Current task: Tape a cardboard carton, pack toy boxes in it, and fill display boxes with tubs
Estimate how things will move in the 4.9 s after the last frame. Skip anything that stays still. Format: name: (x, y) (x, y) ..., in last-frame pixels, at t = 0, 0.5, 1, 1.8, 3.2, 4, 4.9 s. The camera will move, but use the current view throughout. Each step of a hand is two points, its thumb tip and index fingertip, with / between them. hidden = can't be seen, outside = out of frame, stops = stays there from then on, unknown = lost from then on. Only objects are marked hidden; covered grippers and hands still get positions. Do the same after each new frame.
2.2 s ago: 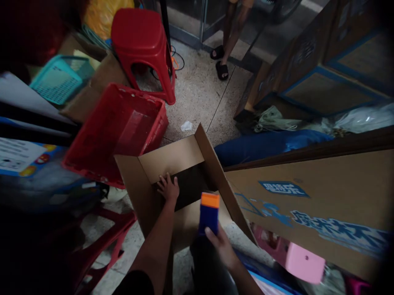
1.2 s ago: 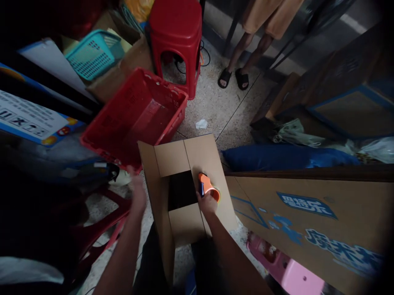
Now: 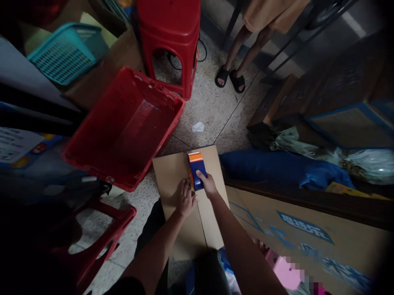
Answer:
plain brown cardboard carton: (191, 201) (189, 194) (191, 190) (191, 189) hidden (199, 188) (199, 185)
blue and orange tape dispenser: (197, 170) (190, 172) (192, 193) (194, 174) (192, 173) (204, 223) (201, 221)
left hand: (194, 194)/(191, 184) (185, 149)/(184, 156) (182, 133)/(177, 142) (192, 157)/(190, 158) unknown
right hand: (195, 171)/(194, 175) (187, 174)/(190, 179) (191, 195)/(194, 201) (192, 177)/(195, 183) (190, 174)/(190, 182) (202, 223)/(203, 232) (201, 220)/(201, 227)

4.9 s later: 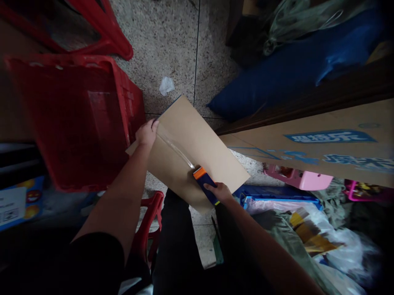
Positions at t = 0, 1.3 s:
plain brown cardboard carton: (187, 154) (198, 158)
blue and orange tape dispenser: (206, 184) (228, 198)
left hand: (156, 122)/(153, 119) (199, 178)/(200, 166)
right hand: (204, 184)/(208, 188) (226, 199)/(229, 199)

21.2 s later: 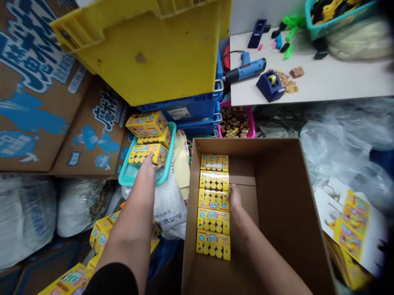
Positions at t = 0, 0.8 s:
yellow toy box: (148, 155) (255, 177)
left hand: (154, 153)/(154, 154) (252, 190)/(254, 188)

